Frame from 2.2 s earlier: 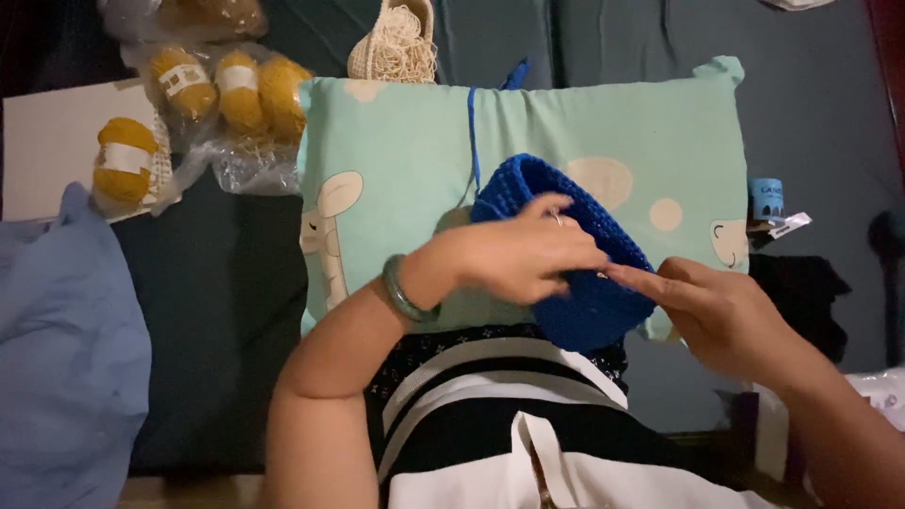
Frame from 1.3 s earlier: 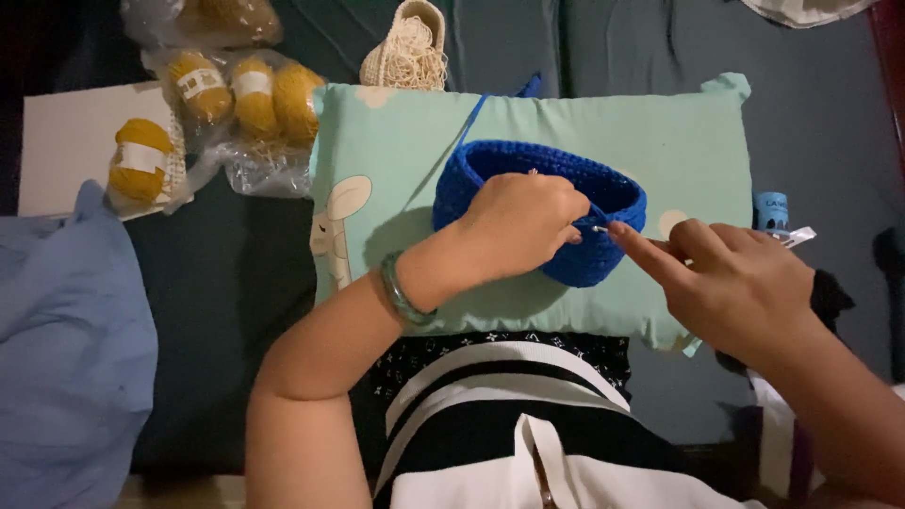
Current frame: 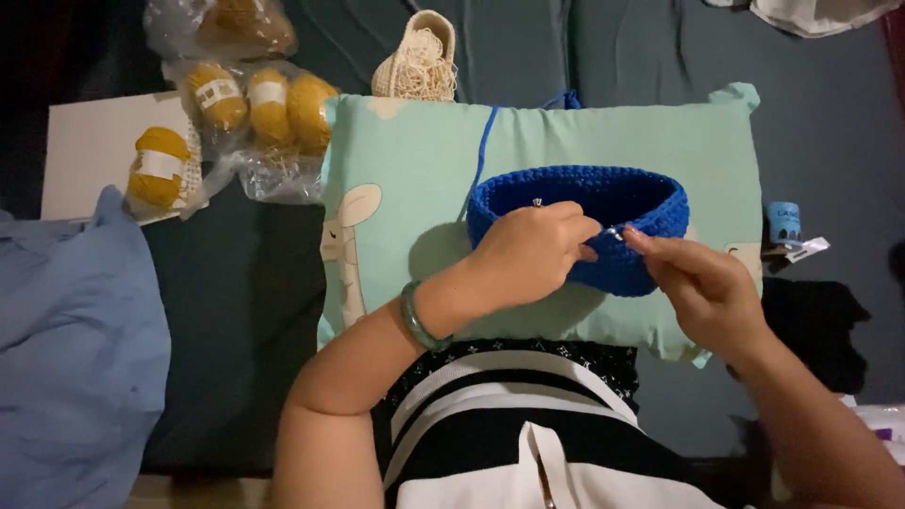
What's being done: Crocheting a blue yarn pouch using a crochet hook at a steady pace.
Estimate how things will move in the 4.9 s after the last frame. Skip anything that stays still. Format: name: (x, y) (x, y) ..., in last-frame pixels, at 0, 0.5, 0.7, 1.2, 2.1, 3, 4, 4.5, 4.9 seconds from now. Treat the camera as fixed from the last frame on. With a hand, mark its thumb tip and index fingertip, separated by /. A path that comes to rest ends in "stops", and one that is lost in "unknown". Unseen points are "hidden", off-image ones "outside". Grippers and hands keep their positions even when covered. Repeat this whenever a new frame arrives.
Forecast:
blue crocheted pouch: (583, 226) (575, 237) (572, 238) (576, 269) (562, 273) (535, 236) (573, 218) stops
crochet hook with pink handle: (639, 243) (638, 246) (633, 250) (639, 279) (640, 296) (625, 258) (635, 222) (636, 250) (626, 247)
left hand: (579, 244)/(584, 249) (595, 232)/(614, 209) (600, 250)/(610, 209) (613, 294)/(602, 274) (603, 324)/(590, 292) (559, 256)/(543, 250) (589, 227)/(582, 215) (555, 227)/(567, 247) (567, 234)/(571, 235)
right hand: (653, 262)/(630, 237) (655, 268)/(628, 238) (653, 263)/(633, 238) (653, 284)/(643, 274) (660, 309)/(631, 271) (673, 254)/(601, 250) (646, 215)/(612, 215) (679, 252)/(620, 245) (634, 262)/(614, 227)

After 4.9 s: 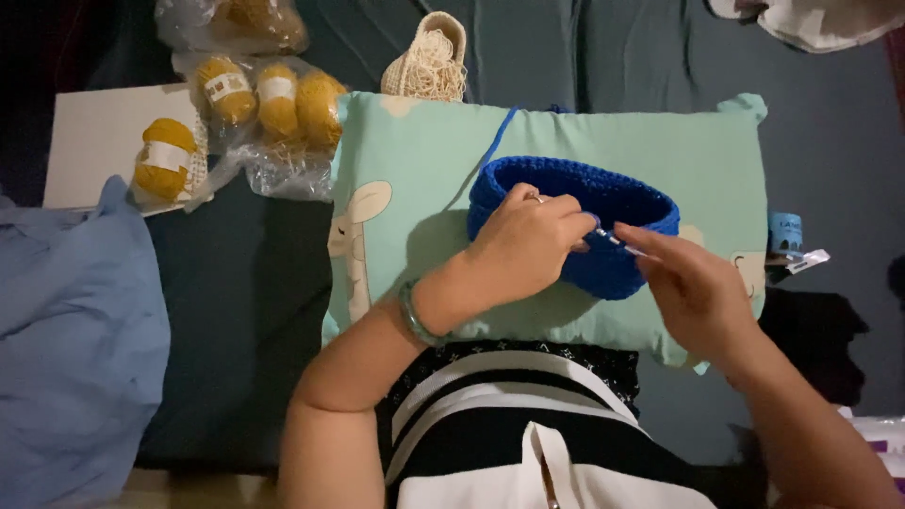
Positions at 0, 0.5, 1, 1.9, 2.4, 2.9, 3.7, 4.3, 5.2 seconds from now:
blue crocheted pouch: (577, 223) (569, 218) (573, 277) (590, 268) (549, 221) (567, 182) (574, 211) (580, 224) (565, 275)
crochet hook with pink handle: (636, 252) (615, 250) (637, 288) (636, 276) (619, 236) (596, 200) (633, 245) (623, 236) (629, 287)
left hand: (578, 237)/(582, 238) (600, 254)/(593, 217) (613, 297)/(597, 284) (571, 270)/(585, 260) (571, 234)/(571, 223) (583, 220)/(580, 199) (550, 225)/(569, 245) (572, 221)/(603, 214) (615, 294)/(587, 282)
right hand: (644, 267)/(625, 231) (627, 257)/(618, 231) (645, 294)/(637, 292) (661, 290)/(623, 265) (669, 240)/(609, 237) (622, 221)/(592, 205) (675, 249)/(624, 238) (644, 255)/(615, 227) (636, 289)/(633, 291)

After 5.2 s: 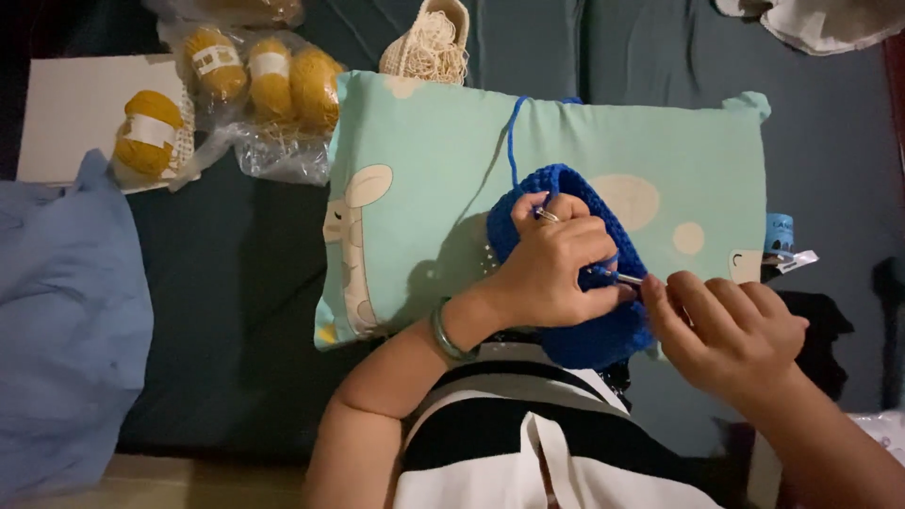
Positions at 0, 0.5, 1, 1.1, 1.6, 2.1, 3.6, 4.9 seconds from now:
blue crocheted pouch: (574, 269) (554, 280) (594, 252) (593, 250) (578, 226) (583, 192) (583, 227) (578, 282)
crochet hook with pink handle: (639, 283) (650, 297) (622, 254) (616, 249) (621, 223) (645, 207) (627, 258) (641, 280)
left hand: (625, 289)/(597, 277) (605, 310)/(589, 287) (579, 256)/(585, 255) (584, 256)/(573, 257) (564, 241)/(566, 230) (587, 215)/(590, 198) (563, 245)/(581, 245) (624, 285)/(603, 275)
right hand: (645, 284)/(644, 287) (665, 302)/(663, 299) (664, 269)/(616, 243) (651, 264)/(614, 245) (665, 224)/(626, 223) (703, 209)/(625, 207) (641, 271)/(621, 244) (658, 293)/(646, 278)

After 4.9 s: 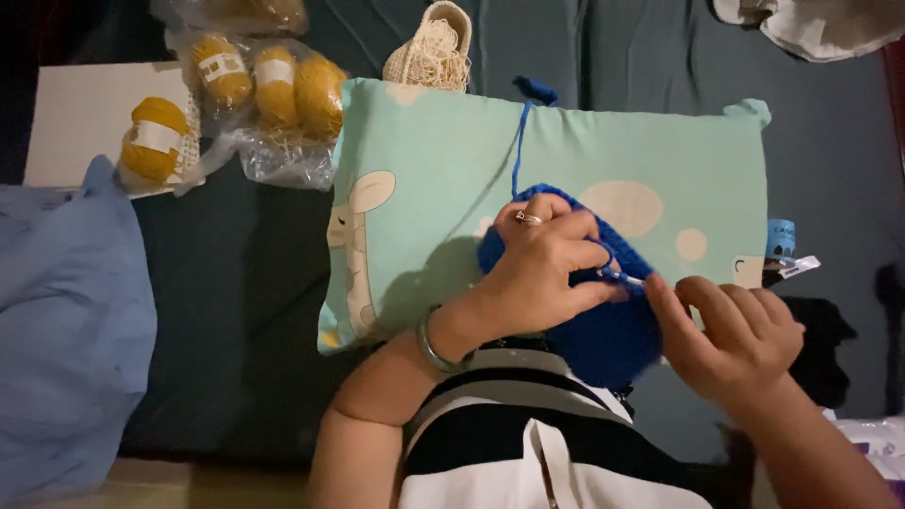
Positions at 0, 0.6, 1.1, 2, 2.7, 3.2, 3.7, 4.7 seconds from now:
blue crocheted pouch: (580, 286) (571, 279) (596, 320) (570, 229) (588, 255) (600, 229) (593, 231) (535, 282)
crochet hook with pink handle: (642, 284) (636, 283) (622, 272) (633, 237) (644, 255) (637, 253) (631, 255) (664, 298)
left hand: (625, 289)/(605, 279) (610, 303)/(586, 273) (582, 303)/(540, 259) (582, 242)/(575, 230) (582, 258)/(585, 239) (578, 246)/(584, 254) (584, 243)/(609, 208) (571, 311)/(570, 297)
right hand: (659, 297)/(647, 282) (656, 293)/(627, 257) (640, 277)/(604, 260) (671, 239)/(616, 241) (641, 250)/(607, 244) (650, 264)/(631, 243) (641, 264)/(620, 236) (648, 303)/(646, 300)

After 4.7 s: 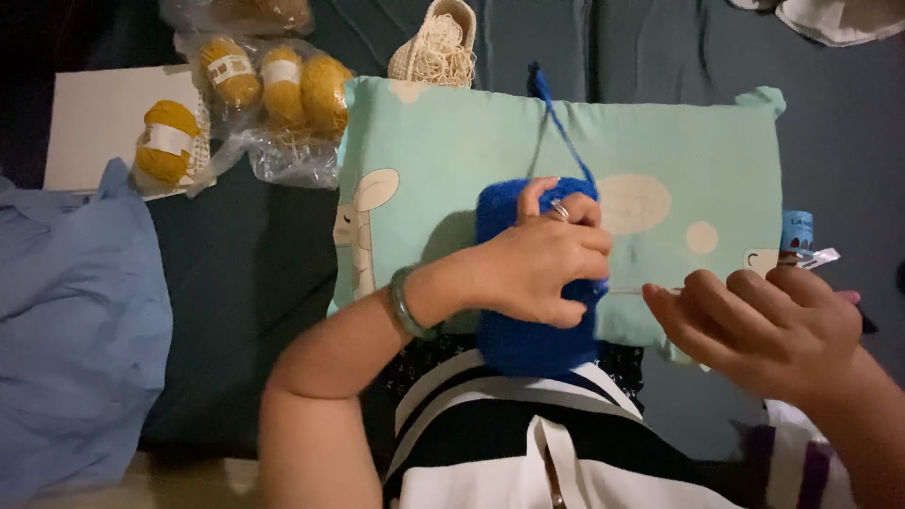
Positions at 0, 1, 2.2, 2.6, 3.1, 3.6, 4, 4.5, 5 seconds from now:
blue crocheted pouch: (540, 277) (591, 259) (577, 202) (576, 200) (574, 205) (576, 185) (586, 177) (601, 165) (593, 163)
crochet hook with pink handle: (672, 293) (608, 258) (601, 281) (603, 276) (607, 275) (617, 247) (622, 232) (579, 211) (549, 225)
left hand: (576, 306)/(576, 293) (566, 264)/(544, 262) (581, 272)/(580, 264) (602, 254)/(609, 238) (592, 264)/(607, 255) (607, 231)/(605, 233) (618, 208)/(611, 219) (581, 244)/(600, 186) (601, 178)/(590, 179)
right hand: (656, 298)/(653, 294) (638, 274)/(589, 244) (618, 259)/(634, 269) (636, 256)/(644, 261) (625, 264)/(625, 257) (660, 218)/(647, 209) (681, 184)/(664, 206) (683, 175)/(674, 179) (621, 189)/(623, 187)

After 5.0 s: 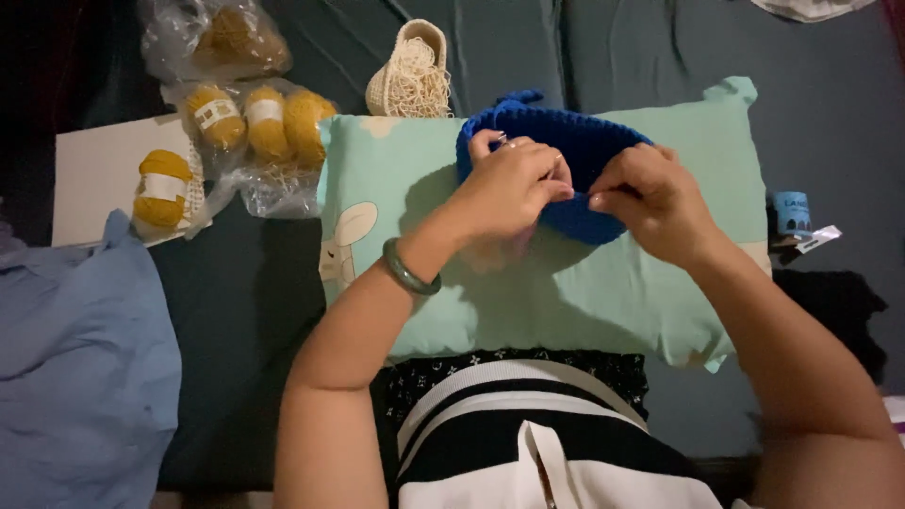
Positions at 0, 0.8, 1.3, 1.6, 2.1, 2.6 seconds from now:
blue crocheted pouch: (559, 173) (566, 170) (572, 178) (576, 182) (582, 178) (536, 144)
crochet hook with pink handle: (523, 238) (511, 222) (512, 226) (522, 229) (529, 211) (519, 175)
left hand: (569, 186)/(558, 189) (572, 156)/(559, 178) (583, 171)/(575, 189) (567, 179)/(554, 194) (583, 165)/(567, 177) (555, 117)/(525, 132)
right hand: (589, 196)/(591, 194) (626, 209)/(625, 192) (626, 237)/(624, 223) (642, 232)/(642, 207) (662, 182)/(661, 187) (744, 169)/(739, 175)

